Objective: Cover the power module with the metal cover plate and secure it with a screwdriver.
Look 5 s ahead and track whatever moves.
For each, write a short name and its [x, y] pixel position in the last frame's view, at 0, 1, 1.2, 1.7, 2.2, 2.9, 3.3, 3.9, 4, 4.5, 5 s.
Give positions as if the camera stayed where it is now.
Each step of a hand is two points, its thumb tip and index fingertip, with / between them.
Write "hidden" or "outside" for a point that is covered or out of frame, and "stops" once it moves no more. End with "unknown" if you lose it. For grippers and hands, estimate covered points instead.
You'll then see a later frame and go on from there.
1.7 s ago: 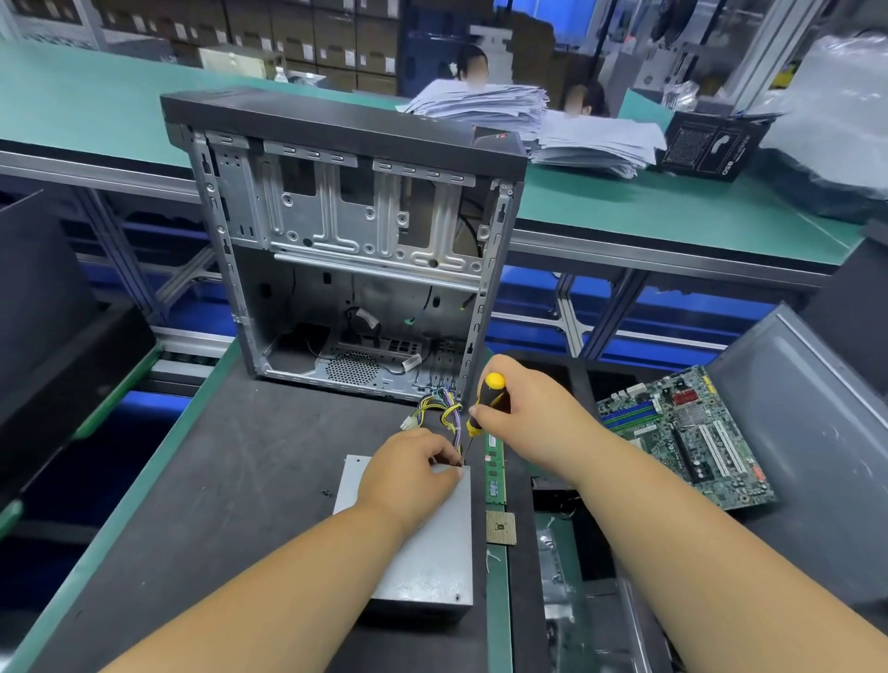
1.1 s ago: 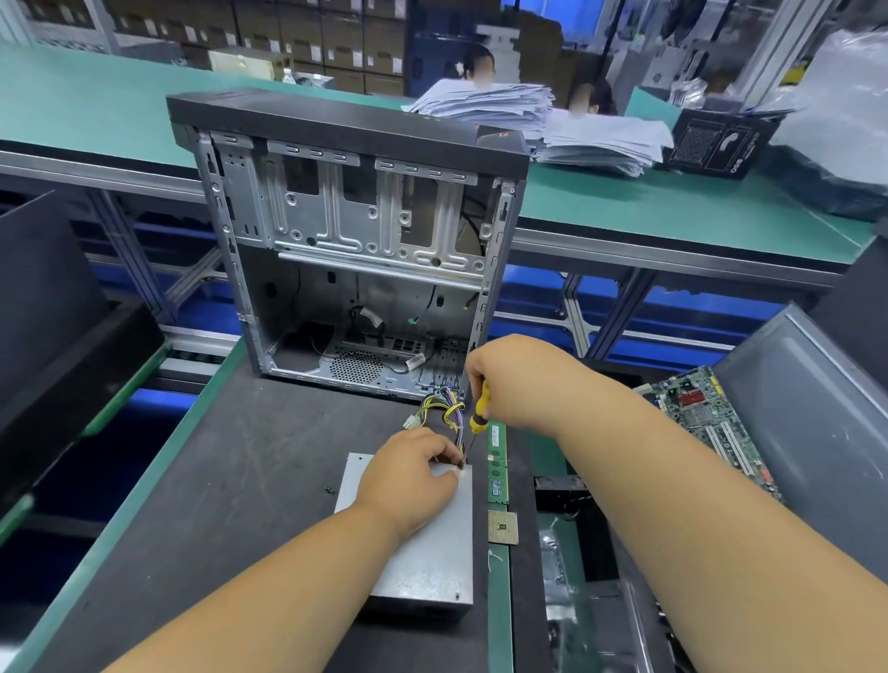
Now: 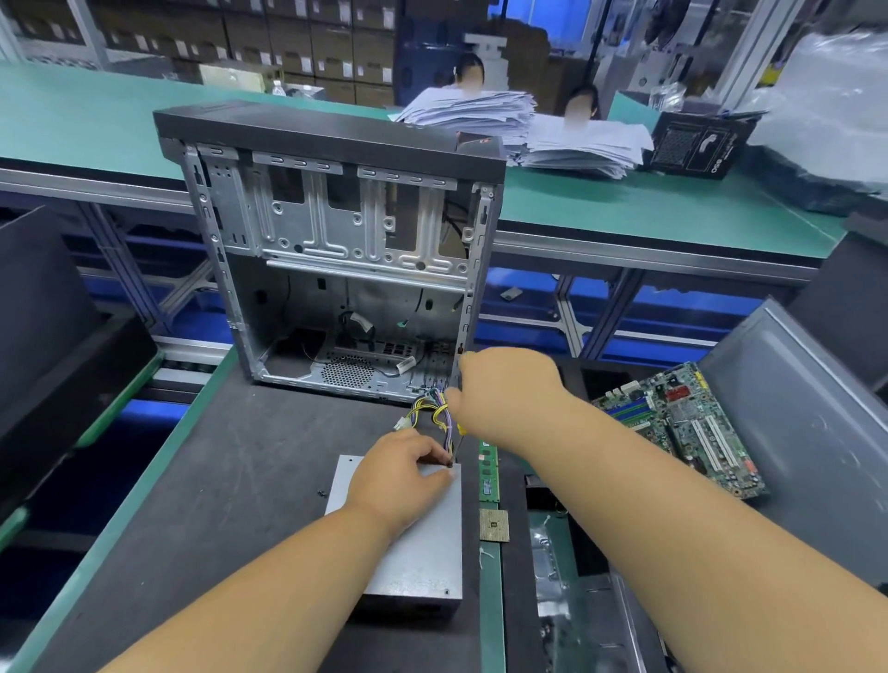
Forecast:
right hand: [452, 377]/[476, 381] [454, 410]/[451, 400] [445, 398]/[479, 394] [456, 389]/[469, 394] [490, 420]/[463, 422] [471, 407]/[442, 405] [447, 411]/[473, 401] [449, 411]/[473, 397] [448, 402]/[479, 400] [439, 409]/[462, 403] [459, 398]/[467, 396]

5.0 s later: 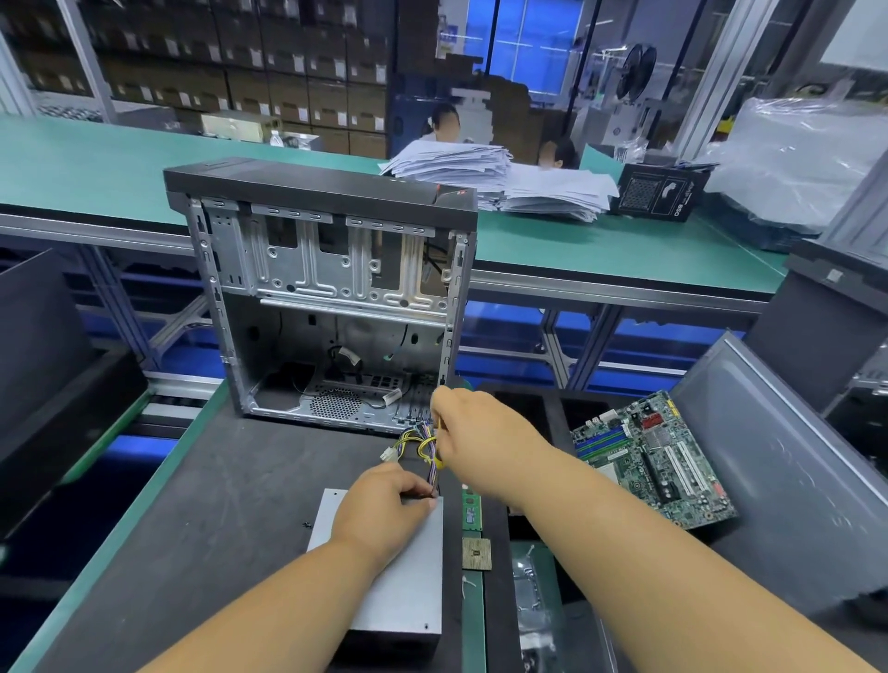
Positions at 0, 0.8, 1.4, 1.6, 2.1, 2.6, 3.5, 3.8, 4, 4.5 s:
right hand: [437, 426]/[445, 423] [432, 419]/[453, 420] [426, 423]/[457, 429] [441, 425]/[451, 426] [436, 413]/[457, 424] [437, 424]/[436, 414] [434, 417]/[463, 429] [428, 423]/[441, 419] [427, 418]/[459, 429] [427, 416]/[458, 425]

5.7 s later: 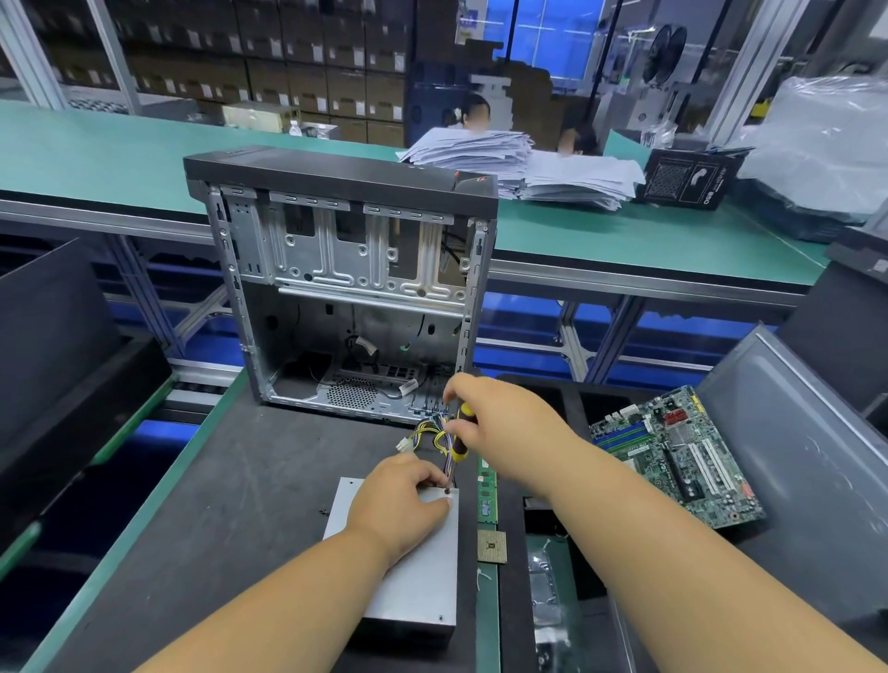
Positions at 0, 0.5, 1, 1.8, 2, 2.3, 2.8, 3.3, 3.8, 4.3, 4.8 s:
yellow and black screwdriver: [461, 438] [460, 447] [459, 438] [490, 419] [454, 415] [388, 423] [378, 431] [363, 429] [347, 423] [360, 420] [363, 433]
small dark screw: [326, 512] [326, 512] [326, 512] [326, 512] [326, 512] [326, 512] [321, 512] [316, 476] [311, 436] [306, 442] [332, 479]
left hand: [447, 499]/[451, 486] [447, 498]/[450, 483] [448, 496]/[449, 489] [446, 486]/[444, 493] [370, 459]/[372, 463] [296, 497]/[302, 492] [317, 514]/[319, 510] [293, 460]/[288, 465] [303, 439]/[311, 436] [313, 445]/[318, 443] [345, 498]/[352, 476]
right hand: [446, 418]/[450, 406] [444, 412]/[479, 419] [453, 416]/[475, 413] [495, 394]/[505, 414] [469, 395]/[469, 410] [412, 408]/[407, 417] [401, 417]/[396, 424] [387, 411]/[380, 420] [372, 405]/[366, 417] [389, 410]/[374, 406] [381, 413]/[377, 414]

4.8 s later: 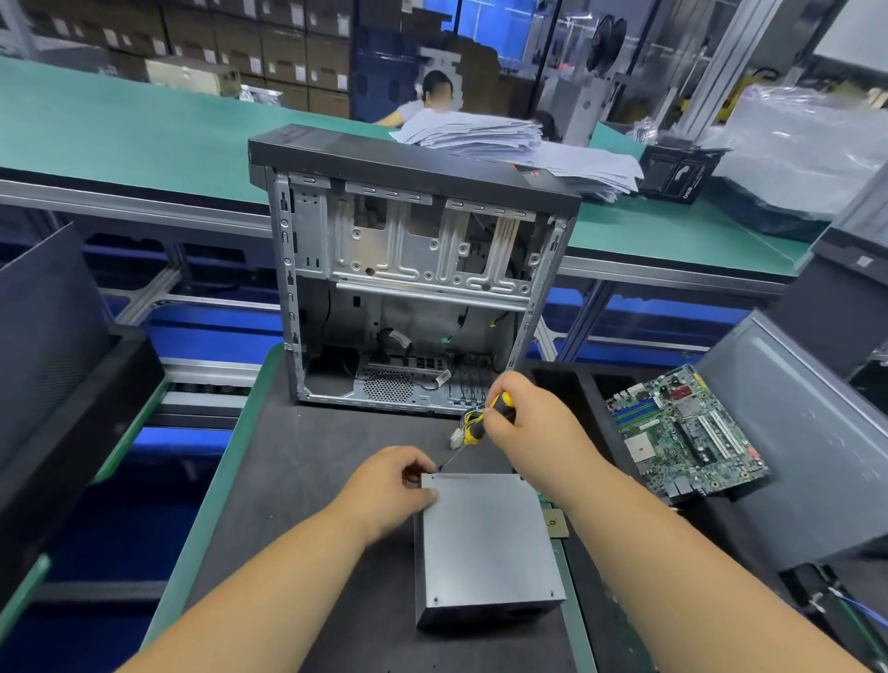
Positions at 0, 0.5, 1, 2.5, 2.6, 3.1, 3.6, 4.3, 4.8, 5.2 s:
yellow and black screwdriver: [475, 430] [461, 426] [453, 433] [452, 423] [452, 431] [455, 433] [449, 432] [456, 436] [448, 439] [455, 426]
left hand: [433, 493]/[435, 471] [435, 479]/[431, 476] [438, 473]/[429, 473] [438, 477]/[431, 477] [438, 478]/[432, 478] [440, 477]/[433, 475] [438, 481]/[433, 477] stops
right hand: [488, 409]/[489, 411] [463, 411]/[463, 408] [446, 404]/[484, 410] [440, 391]/[464, 384] [444, 378]/[472, 398] [443, 392]/[465, 398] [436, 409]/[470, 407] [438, 378]/[483, 413] [455, 388]/[464, 402] [460, 413]/[465, 396]

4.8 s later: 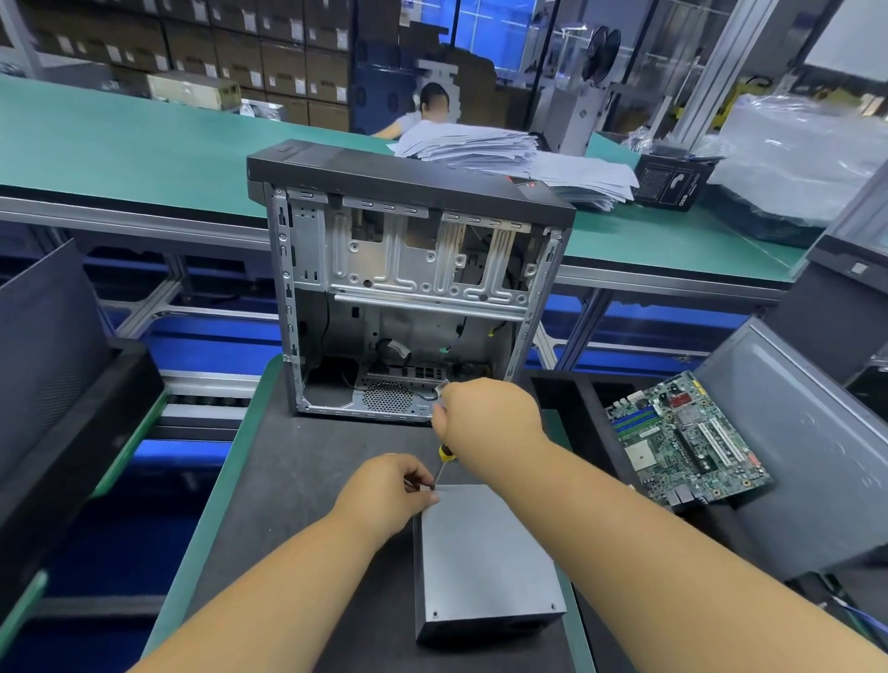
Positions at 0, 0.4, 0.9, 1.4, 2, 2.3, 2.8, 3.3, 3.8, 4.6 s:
yellow and black screwdriver: [447, 451] [453, 438] [444, 444] [444, 447] [451, 443] [456, 440] [451, 444] [450, 447] [450, 442] [486, 440]
left hand: [438, 495]/[432, 488] [437, 495]/[432, 488] [436, 493]/[431, 487] [388, 473]/[397, 470] [382, 526]/[379, 516] [381, 523]/[381, 518] [373, 490]/[380, 492] [377, 482]/[385, 480] [393, 484]/[403, 483] [404, 486]/[412, 481]
right hand: [453, 399]/[462, 413] [458, 425]/[463, 407] [439, 413]/[450, 412] [442, 414]/[448, 409] [460, 419]/[461, 420] [450, 407]/[479, 412] [439, 419]/[462, 418] [447, 411]/[470, 420] [442, 421]/[466, 419] [496, 412]/[506, 427]

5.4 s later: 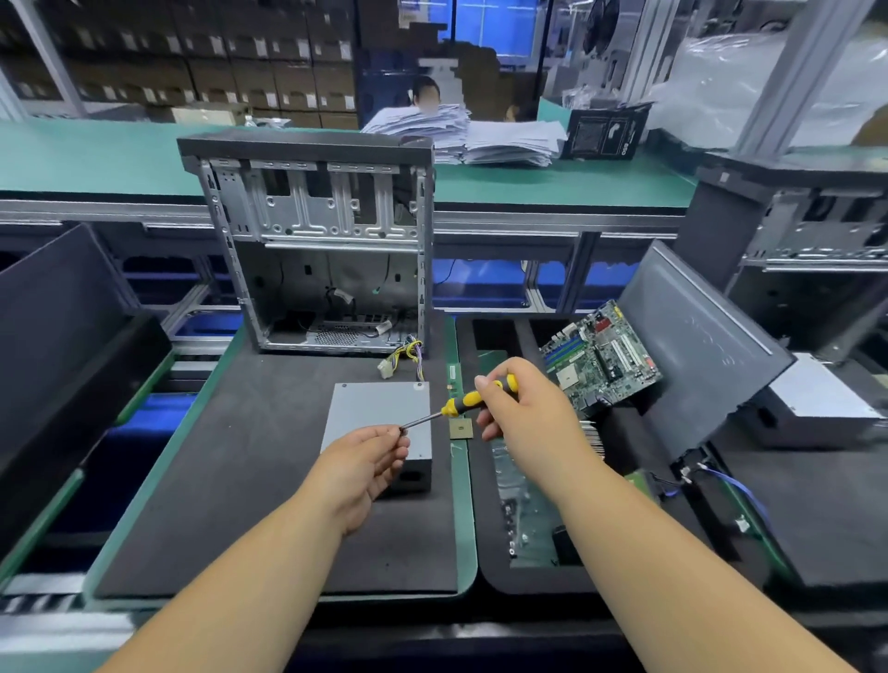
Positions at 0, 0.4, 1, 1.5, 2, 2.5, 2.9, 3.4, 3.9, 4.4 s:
yellow and black screwdriver: [463, 402] [482, 437] [450, 424] [443, 397] [446, 405] [435, 405] [424, 401] [416, 412] stops
small dark screw: [402, 429] [406, 457] [389, 445] [385, 423] [410, 436] [413, 446] stops
left hand: [398, 431]/[407, 433] [401, 461]/[410, 459] [381, 450]/[387, 447] [383, 436]/[388, 426] [416, 473]/[427, 442] [423, 458]/[420, 450] [421, 457]/[419, 450] [419, 458]/[416, 450] stops
right hand: [481, 379]/[485, 392] [501, 409]/[506, 426] [469, 398]/[473, 416] [463, 371]/[466, 386] [451, 378]/[463, 391] [431, 380]/[446, 384] [439, 389]/[418, 389] [409, 377]/[424, 381] [415, 383]/[417, 368] [407, 382]/[423, 375]

